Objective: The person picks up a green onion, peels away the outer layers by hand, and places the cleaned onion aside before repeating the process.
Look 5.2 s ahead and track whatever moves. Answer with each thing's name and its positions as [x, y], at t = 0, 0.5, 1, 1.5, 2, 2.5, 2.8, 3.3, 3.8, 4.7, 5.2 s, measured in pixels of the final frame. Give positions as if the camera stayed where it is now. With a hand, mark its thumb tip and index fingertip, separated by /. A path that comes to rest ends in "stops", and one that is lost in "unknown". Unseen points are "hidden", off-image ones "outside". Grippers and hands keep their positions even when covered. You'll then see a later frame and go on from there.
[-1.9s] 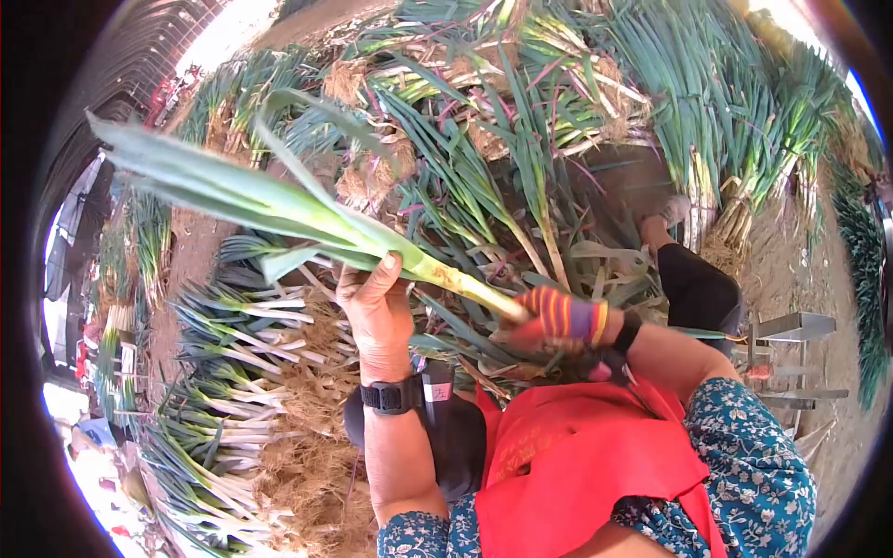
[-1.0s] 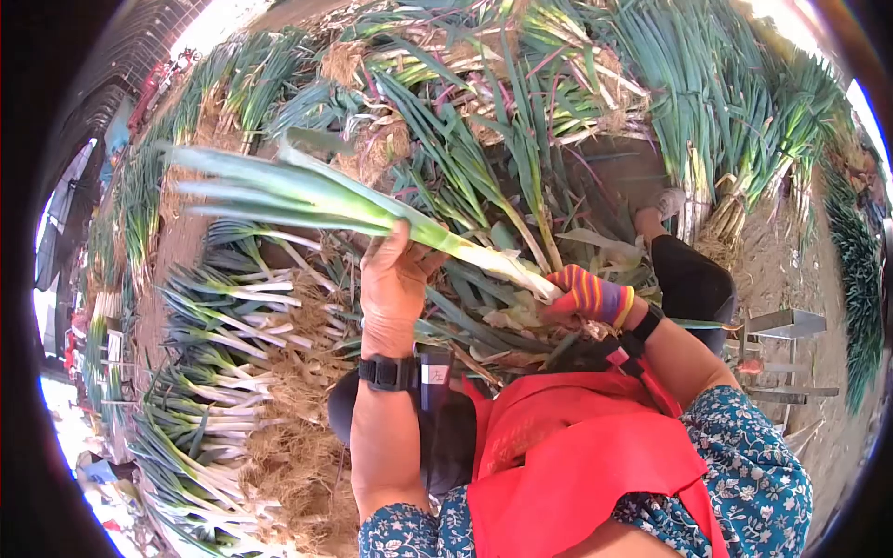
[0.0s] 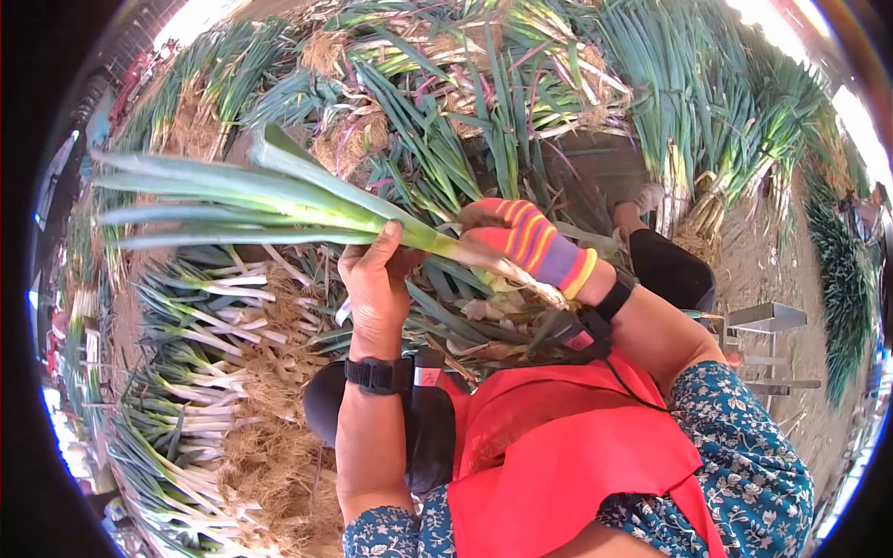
thick green onion with straight leaves: [398, 230] [415, 230] [408, 234] [407, 228] [418, 235] [365, 237] [353, 248] [355, 256] [360, 258] [350, 252] [405, 322]
left hand: [388, 221]/[390, 215] [423, 230]/[420, 219] [382, 223]/[403, 211] [371, 212]/[400, 202] [383, 211]/[409, 201] [316, 223]/[339, 214] [322, 235]/[335, 228] [338, 236]/[345, 234] [337, 236]/[349, 229] [385, 241]/[392, 240] [494, 303]/[482, 292]
right hand: [470, 247]/[462, 233] [470, 242]/[457, 236] [459, 258]/[453, 254] [512, 303]/[507, 298] [472, 269]/[470, 259] [584, 310]/[588, 308] [525, 300]/[519, 265] [485, 304]/[481, 270] [480, 270]/[475, 285] [523, 271]/[526, 264] [546, 282]/[547, 282]

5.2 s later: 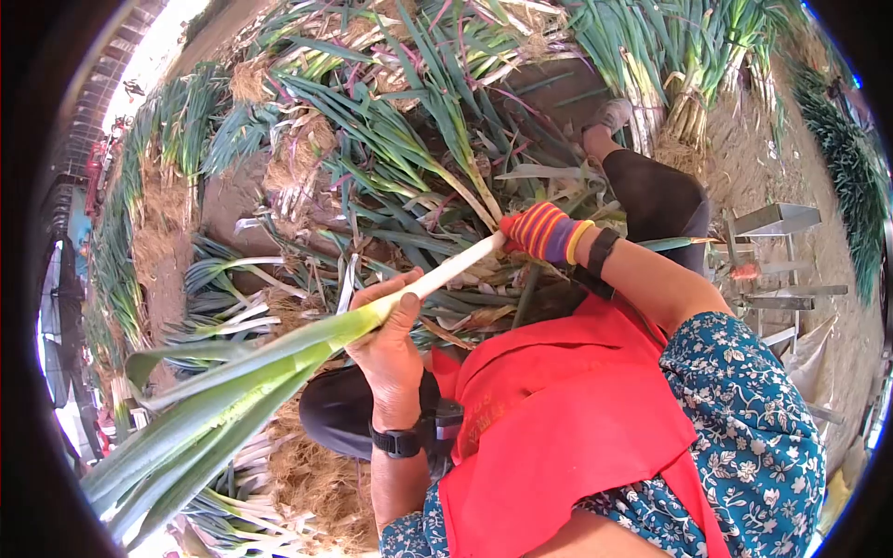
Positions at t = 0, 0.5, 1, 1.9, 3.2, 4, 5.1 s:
thick green onion with straight leaves: [356, 324] [233, 351] [266, 366] [181, 345] hidden hidden hidden
green onion with bent leaves: [435, 169] [435, 169] [435, 169] [435, 170] [362, 224] [280, 296] [334, 308]
left hand: [405, 293]/[397, 283] [214, 356]/[229, 334] [265, 355]/[280, 340] [188, 345]/[190, 342] [384, 213]/[373, 204] [245, 302]/[252, 296] [305, 315]/[315, 299]
right hand: [506, 238]/[509, 236] [528, 240]/[518, 208] [473, 221]/[463, 217] [476, 214]/[484, 202] [411, 258]/[389, 228] [596, 224]/[589, 208] [454, 297]/[462, 288]

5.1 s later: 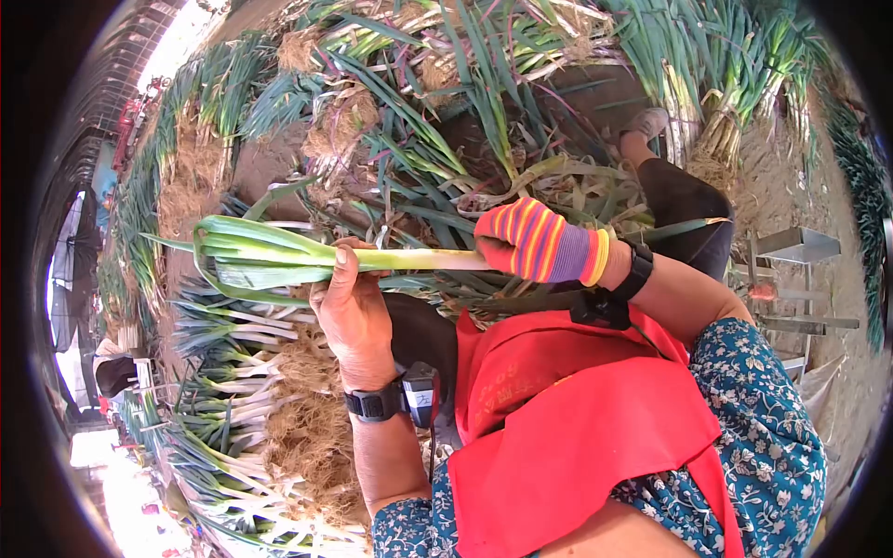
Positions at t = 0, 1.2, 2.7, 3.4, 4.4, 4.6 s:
green onion with bent leaves: [366, 259] [386, 272] [383, 293] [343, 269] [385, 231] [354, 233]
left hand: [341, 252]/[351, 242] [368, 256]/[377, 252] [365, 300]/[375, 272] [308, 269]/[315, 256] [400, 250]/[410, 224] [372, 235]/[382, 224]
right hand: [486, 259]/[494, 251] [480, 290]/[477, 279] [459, 291]/[455, 289] [620, 211]/[621, 199] [510, 297]/[507, 300] [477, 285]/[476, 263]

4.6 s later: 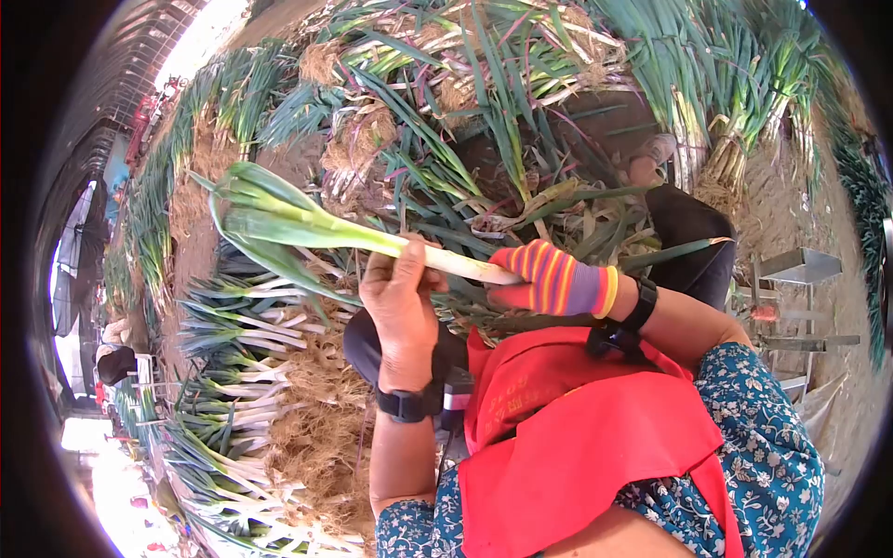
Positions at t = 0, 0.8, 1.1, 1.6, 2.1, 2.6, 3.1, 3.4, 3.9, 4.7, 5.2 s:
green onion with bent leaves: [384, 244] [409, 275] [383, 267] [345, 285] [362, 287] [382, 305] [368, 285] [373, 281] [342, 305] [379, 294] [399, 304]
left hand: [403, 247]/[411, 237] [445, 278]/[445, 266] [404, 267]/[412, 258] [358, 274]/[361, 266] [385, 270]/[384, 260] [416, 291]/[406, 268] [379, 276]/[376, 266] [373, 276]/[377, 268] [354, 294]/[354, 286] [356, 291]/[379, 282] [368, 301]/[393, 294]
right hand: [496, 299]/[496, 279] [490, 301]/[485, 286] [520, 266]/[516, 254] [600, 230]/[599, 204] [513, 234]/[504, 195] [492, 210]/[501, 203] [583, 157]/[587, 136] [562, 183]/[554, 181] [603, 208]/[602, 200] [532, 266]/[525, 236] [502, 253]/[496, 237]

